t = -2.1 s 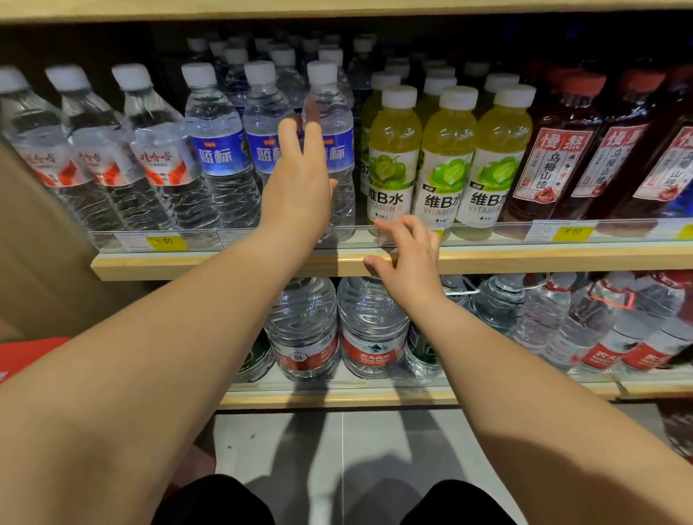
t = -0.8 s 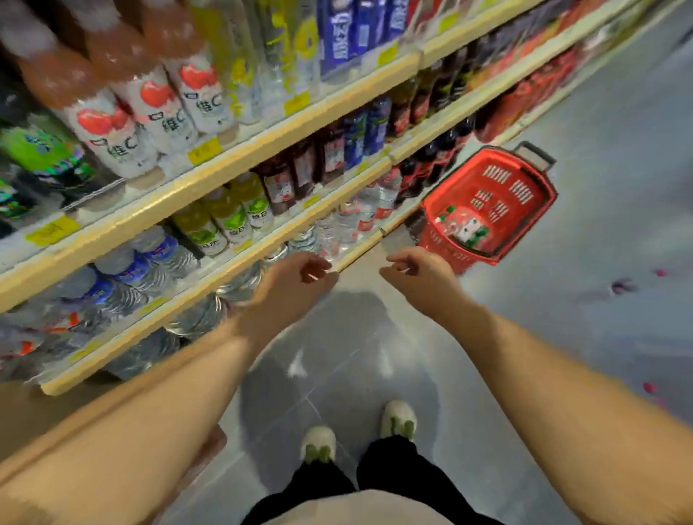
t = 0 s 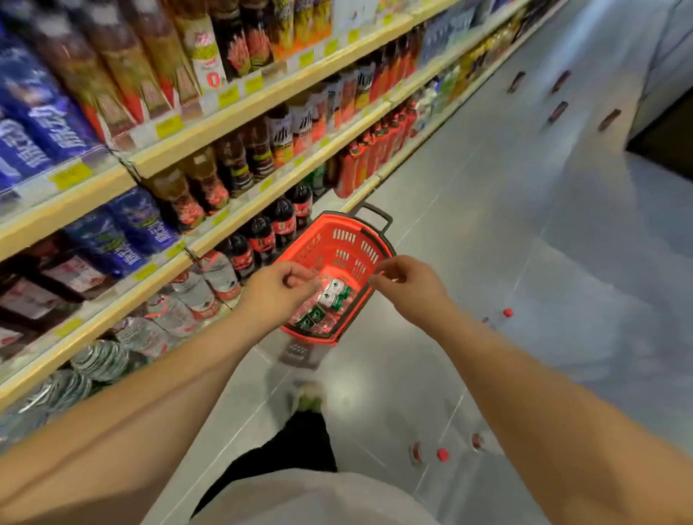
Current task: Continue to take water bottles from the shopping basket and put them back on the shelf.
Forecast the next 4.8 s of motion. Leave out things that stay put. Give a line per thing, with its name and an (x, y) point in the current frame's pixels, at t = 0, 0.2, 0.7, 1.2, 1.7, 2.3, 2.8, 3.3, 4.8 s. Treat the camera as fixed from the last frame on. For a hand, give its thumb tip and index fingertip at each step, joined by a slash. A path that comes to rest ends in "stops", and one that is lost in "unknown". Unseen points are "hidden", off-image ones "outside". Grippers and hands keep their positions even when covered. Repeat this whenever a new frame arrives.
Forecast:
green-capped water bottle: (340, 299) (340, 299) (340, 299) (340, 299) (340, 299) (334, 277) (336, 260) (336, 259) (166, 231)
green-capped water bottle: (329, 294) (329, 294) (329, 294) (329, 294) (329, 294) (329, 294) (323, 297) (330, 293) (169, 325)
left hand: (321, 279)/(314, 279) (334, 219)/(327, 220) (331, 168)/(328, 171) (327, 228)/(325, 232) (319, 285)/(319, 286) (327, 292)/(324, 293) (326, 291)/(303, 295) (330, 282)/(307, 290) (179, 281)/(10, 360)
right hand: (368, 274)/(374, 270) (376, 208)/(381, 207) (356, 162)/(359, 161) (341, 213)/(338, 212) (332, 282)/(327, 275) (333, 279)/(323, 267) (335, 264)/(328, 251) (336, 263)/(329, 252) (173, 254)/(115, 230)

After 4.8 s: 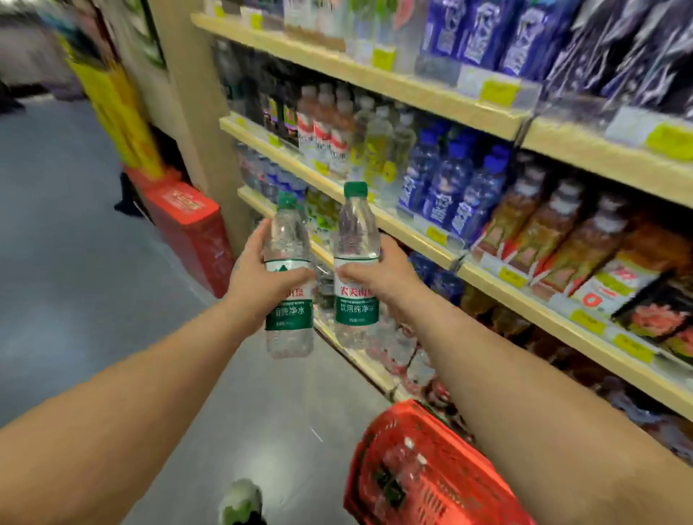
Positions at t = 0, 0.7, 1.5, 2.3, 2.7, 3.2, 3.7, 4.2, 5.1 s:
green-capped water bottle: (356, 265) outside outside outside outside outside stops
green-capped water bottle: (289, 276) outside outside outside outside outside outside outside outside
left hand: (314, 273)/(273, 218) outside outside outside outside outside outside outside outside
right hand: (335, 269)/(353, 241) outside outside outside outside outside outside outside outside

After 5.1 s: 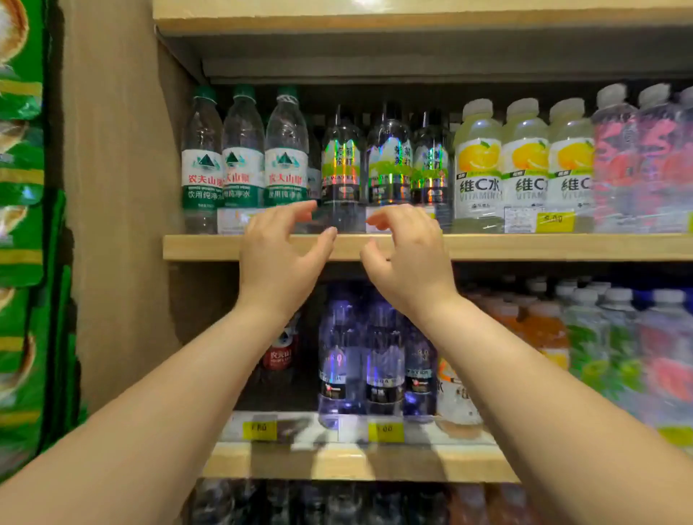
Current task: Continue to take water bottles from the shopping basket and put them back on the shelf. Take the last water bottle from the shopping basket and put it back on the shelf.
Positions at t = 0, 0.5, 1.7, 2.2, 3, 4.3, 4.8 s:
left hand: (332, 229)/(316, 205) outside outside outside outside outside outside
right hand: (370, 242)/(371, 226) outside unknown

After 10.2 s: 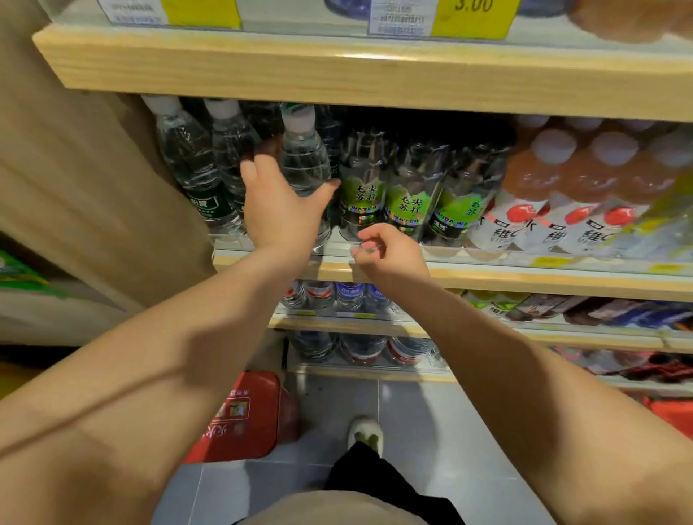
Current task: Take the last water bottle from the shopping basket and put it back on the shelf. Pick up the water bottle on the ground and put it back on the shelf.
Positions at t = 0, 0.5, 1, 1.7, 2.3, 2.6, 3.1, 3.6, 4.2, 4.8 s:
left hand: (335, 177)/(283, 174) (317, 179)/(276, 168) (437, 390)/(435, 347) outside outside outside outside outside outside outside
right hand: (359, 248)/(357, 236) (356, 241)/(362, 229) (479, 423)/(492, 410) outside outside outside outside outside outside outside

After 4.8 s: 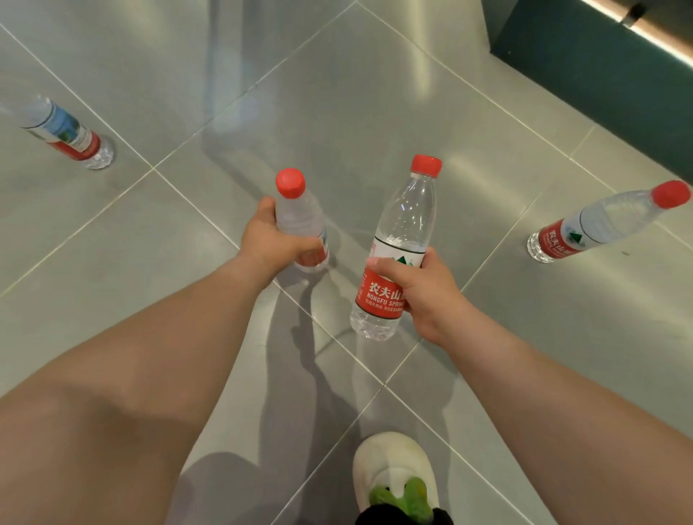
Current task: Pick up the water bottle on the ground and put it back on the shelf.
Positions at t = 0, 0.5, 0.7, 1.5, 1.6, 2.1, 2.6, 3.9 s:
red-capped water bottle with red and white label: (394, 251) (257, 252) hidden hidden hidden hidden hidden hidden
red-capped water bottle with red and white label: (301, 222) outside hidden hidden hidden hidden hidden hidden
left hand: (321, 244)/(294, 212) outside/(32, 226) unknown
right hand: (365, 264)/(385, 248) (174, 317)/(270, 240) unknown

